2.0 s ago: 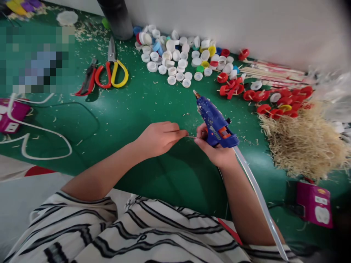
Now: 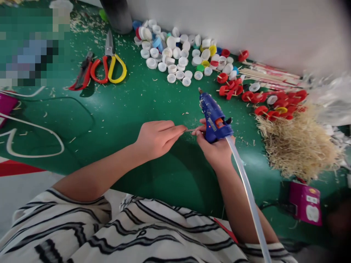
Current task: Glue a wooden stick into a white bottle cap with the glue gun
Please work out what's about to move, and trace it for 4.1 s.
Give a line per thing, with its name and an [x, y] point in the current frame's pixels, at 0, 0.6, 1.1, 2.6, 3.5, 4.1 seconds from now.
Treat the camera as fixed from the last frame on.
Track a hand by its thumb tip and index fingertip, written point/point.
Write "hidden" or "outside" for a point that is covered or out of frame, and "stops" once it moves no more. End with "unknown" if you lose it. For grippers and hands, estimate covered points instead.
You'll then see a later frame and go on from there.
blue hot glue gun: [214, 119] [204, 122] [195, 127] [218, 116] [214, 117] [217, 116]
long metal nail: [189, 130] [188, 133] [187, 139] [190, 136] [189, 135] [190, 133]
right hand: [195, 132]/[199, 129] [193, 138]/[196, 126] [192, 141]/[191, 131] [194, 138]/[199, 125] [192, 140]/[197, 127] [194, 135]/[200, 126]

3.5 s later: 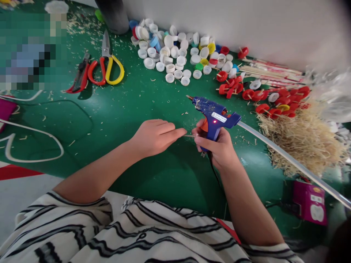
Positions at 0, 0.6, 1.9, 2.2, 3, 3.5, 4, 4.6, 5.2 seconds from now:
blue hot glue gun: [214, 117] [217, 116] [195, 126] [181, 132] [311, 134] outside [347, 146] [267, 140] [259, 143]
long metal nail: [188, 136] [189, 134] [165, 101] [142, 82] [158, 96] [162, 103] [157, 110] stops
short wooden stick: hidden hidden [151, 149] [151, 149] [151, 149] [151, 149] [151, 149] [177, 137] [202, 126]
left hand: [180, 135]/[184, 132] [180, 134]/[184, 132] [160, 104]/[165, 103] [143, 88]/[152, 89] [156, 100]/[161, 100] [159, 105]/[161, 104] [149, 112]/[152, 100] [173, 137]/[174, 136] [200, 127]/[201, 131]
right hand: [192, 140]/[197, 127] [194, 136]/[200, 126] [188, 142]/[190, 133] [187, 146]/[184, 132] [285, 148]/[306, 139] [319, 143]/[342, 151] [294, 149]/[300, 142] [242, 147]/[243, 141] [236, 154]/[239, 145]

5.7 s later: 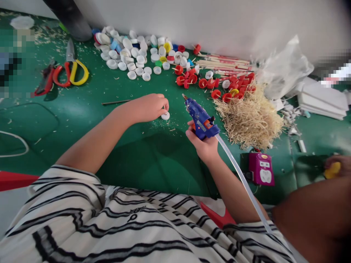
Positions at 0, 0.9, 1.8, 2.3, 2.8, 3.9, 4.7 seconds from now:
blue hot glue gun: [201, 119] [198, 120] [194, 119] [187, 124] [185, 126] stops
left hand: [167, 110]/[167, 113] [165, 118]/[172, 107] [167, 114]/[174, 105] [165, 115]/[168, 110] stops
right hand: [185, 131]/[189, 125] [183, 133]/[185, 128] [182, 130]/[183, 126] [179, 133]/[181, 134] [178, 134]/[182, 136] stops

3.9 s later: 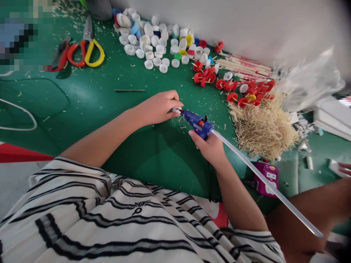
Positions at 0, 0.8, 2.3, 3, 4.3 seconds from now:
blue hot glue gun: [197, 123] [198, 123] [194, 126] [201, 125] [213, 121]
left hand: [178, 114]/[182, 109] [177, 114]/[182, 108] [178, 115]/[183, 104] [178, 114]/[183, 104] [182, 112]/[183, 100]
right hand: [188, 131]/[196, 139] [188, 131]/[195, 137] [184, 135]/[190, 137] [190, 134]/[196, 136] [199, 129]/[200, 129]

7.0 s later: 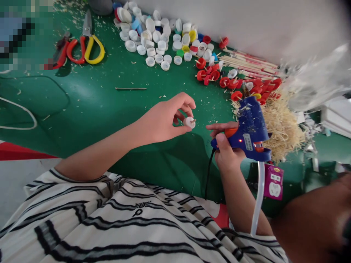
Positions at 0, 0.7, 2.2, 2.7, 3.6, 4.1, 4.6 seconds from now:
blue hot glue gun: [250, 131] [234, 126] [223, 134] [223, 136] [226, 134] [222, 136] [219, 138]
short wooden stick: [192, 121] [184, 125] [183, 134] [182, 130] [182, 129] [180, 132] [180, 132]
white bottle cap with hole: [190, 123] [181, 125] [178, 129] stops
left hand: [192, 130]/[193, 111] [182, 132]/[185, 115] [178, 133]/[187, 124] [178, 132]/[186, 121] [177, 131]/[186, 120] [175, 133]/[187, 122] [175, 133]/[187, 123]
right hand: [217, 133]/[217, 130] [210, 134]/[211, 129] [216, 145]/[214, 144] [214, 148]/[213, 145] [219, 143]/[215, 145] unknown

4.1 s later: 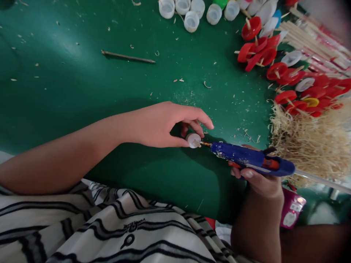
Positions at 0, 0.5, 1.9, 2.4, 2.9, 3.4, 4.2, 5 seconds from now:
blue hot glue gun: [257, 159] [249, 157] hidden [262, 168] [263, 175] [264, 169] [270, 136] [244, 139]
left hand: [191, 145]/[211, 130] [191, 144]/[211, 131] [191, 142]/[211, 129] [194, 144]/[214, 120] [192, 143]/[216, 119] [186, 73]/[192, 63] [185, 77]/[189, 48] [181, 117]/[178, 120]

